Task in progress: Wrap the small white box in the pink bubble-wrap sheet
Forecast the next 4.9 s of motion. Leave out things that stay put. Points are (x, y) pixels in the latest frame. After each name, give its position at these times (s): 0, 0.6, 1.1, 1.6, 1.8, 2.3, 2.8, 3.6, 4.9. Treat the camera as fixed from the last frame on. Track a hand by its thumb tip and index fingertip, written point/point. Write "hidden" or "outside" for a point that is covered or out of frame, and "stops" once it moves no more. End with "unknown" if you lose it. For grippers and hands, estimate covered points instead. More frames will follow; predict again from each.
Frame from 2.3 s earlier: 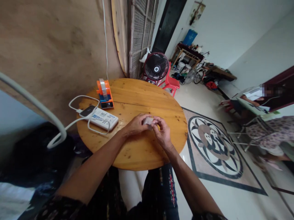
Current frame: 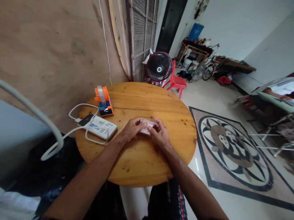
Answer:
small white box with red logo: (147, 127) (146, 128) (145, 130) (147, 134) (148, 135) (147, 134) (147, 131) stops
pink bubble-wrap sheet: (147, 126) (146, 128) (145, 130) (147, 133) (148, 134) (147, 133) (147, 130) stops
left hand: (148, 124)/(147, 124) (149, 125)/(146, 126) (149, 127)/(152, 125) (150, 132)/(151, 131) (150, 133)/(152, 132) (149, 131)/(151, 131) (149, 128)/(149, 130) (147, 125)/(149, 122) (146, 123)/(146, 124)
right hand: (149, 127)/(153, 119) (149, 128)/(151, 118) (150, 128)/(151, 118) (152, 127)/(154, 119) (154, 126)/(155, 122) (153, 128)/(153, 125) (152, 129)/(149, 126) (158, 129)/(157, 120) (148, 134)/(150, 121)

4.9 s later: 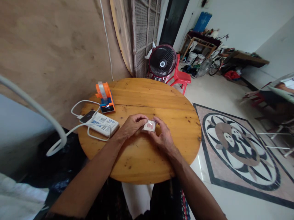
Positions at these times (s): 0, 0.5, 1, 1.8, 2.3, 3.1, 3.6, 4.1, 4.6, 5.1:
left hand: (148, 121)/(149, 121) (148, 120)/(149, 118) (147, 120)/(148, 116) (148, 119)/(149, 114) (150, 121)/(150, 116) (149, 123)/(150, 116) (145, 118)/(145, 115) (149, 122)/(148, 122) (148, 122)/(148, 117) (148, 122)/(149, 115)

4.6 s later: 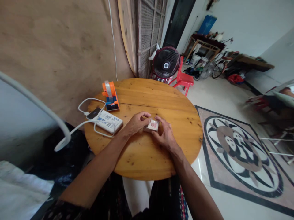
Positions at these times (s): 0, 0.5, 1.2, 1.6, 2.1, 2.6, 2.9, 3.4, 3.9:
left hand: (151, 121)/(151, 117) (151, 122)/(152, 115) (151, 122)/(152, 116) (151, 121)/(152, 117) (150, 120)/(150, 115) (151, 122)/(152, 115) (151, 121)/(152, 116) (144, 116)/(144, 114) (143, 118)/(145, 115)
right hand: (154, 132)/(156, 117) (154, 131)/(156, 117) (152, 132)/(155, 117) (152, 131)/(155, 117) (151, 133)/(155, 117) (152, 131)/(154, 117) (152, 132)/(155, 117) (168, 123)/(165, 117) (166, 121)/(164, 122)

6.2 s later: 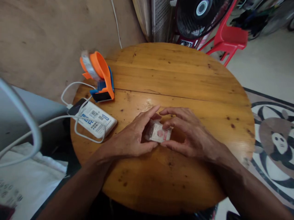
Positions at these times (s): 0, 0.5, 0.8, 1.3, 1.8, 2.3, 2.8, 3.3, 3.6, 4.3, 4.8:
small white box with red logo: (159, 133) (159, 133) (158, 135) (160, 134) (165, 131) (161, 139) (158, 142) (156, 145) (155, 150) (158, 149) (163, 135)
pink bubble-wrap sheet: (158, 131) (158, 132) (157, 132) (158, 133) (164, 129) (169, 126) (172, 125) (169, 127) (166, 133) (165, 139) (167, 129)
left hand: (156, 144)/(160, 105) (156, 142)/(163, 108) (156, 143)/(164, 108) (160, 145)/(165, 112) (162, 142)/(168, 108) (166, 153)/(166, 108) (170, 158)/(167, 135) (163, 134)/(168, 133) (164, 130)/(168, 123) (164, 139)/(174, 126) (156, 123)/(155, 107)
right hand: (163, 144)/(163, 131) (162, 141)/(163, 132) (164, 136)/(162, 134) (166, 130)/(165, 132) (181, 121)/(181, 122) (198, 102)/(197, 104) (205, 91)/(202, 94) (194, 93)/(193, 97) (187, 95)/(186, 97) (163, 118)/(173, 119) (187, 105)/(189, 111)

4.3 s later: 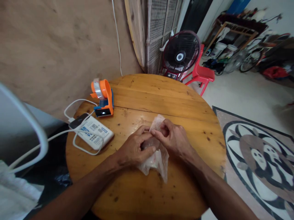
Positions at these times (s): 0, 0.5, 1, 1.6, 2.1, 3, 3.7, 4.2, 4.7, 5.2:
small white box with red logo: (149, 158) (153, 145) (153, 145) (153, 145) (151, 145) (157, 141) stops
pink bubble-wrap sheet: (155, 150) (157, 140) (157, 134) (160, 135) (161, 134) (159, 131) (159, 130) (158, 130) (160, 135) (157, 141)
left hand: (154, 148)/(162, 137) (148, 134)/(147, 122) (145, 129)/(143, 119) (148, 139)/(152, 125) (150, 144)/(154, 124) (145, 134)/(143, 125) (136, 129)/(134, 132) (134, 126)/(133, 121) (140, 132)/(145, 127) (149, 149)/(155, 127)
right hand: (153, 131)/(162, 132) (170, 120)/(172, 125) (173, 117)/(176, 121) (174, 118)/(175, 114) (167, 124)/(170, 121) (179, 113)/(181, 118) (183, 110)/(184, 115) (179, 111)/(180, 111) (177, 111)/(178, 111) (178, 112)/(177, 111)

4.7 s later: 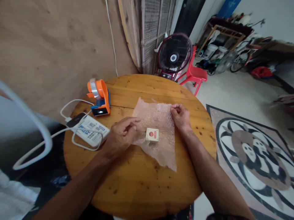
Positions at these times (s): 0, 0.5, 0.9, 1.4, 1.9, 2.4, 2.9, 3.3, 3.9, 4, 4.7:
small white box with red logo: (152, 136) (152, 136) (152, 136) (152, 136) (151, 135) (151, 135) (180, 120) (183, 119) stops
pink bubble-wrap sheet: (155, 130) (152, 136) (151, 137) (149, 141) (149, 140) (150, 143) (150, 138) (149, 140) (149, 135) (148, 132) (151, 135)
left hand: (136, 127)/(141, 123) (145, 143)/(150, 122) (149, 148)/(148, 117) (151, 145)/(153, 127) (152, 146)/(149, 116) (151, 144)/(149, 116) (147, 143)/(150, 118) (148, 143)/(151, 117) (146, 145)/(146, 120) (145, 144)/(144, 120) (145, 146)/(146, 127)
right hand: (171, 108)/(172, 108) (171, 109)/(171, 108) (173, 109)/(173, 107) (177, 123)/(176, 121) (150, 134)/(150, 116) (154, 143)/(149, 127) (179, 123)/(179, 117) (179, 130)/(175, 125) (156, 124)/(153, 114) (157, 124)/(154, 113) (154, 128)/(154, 114)

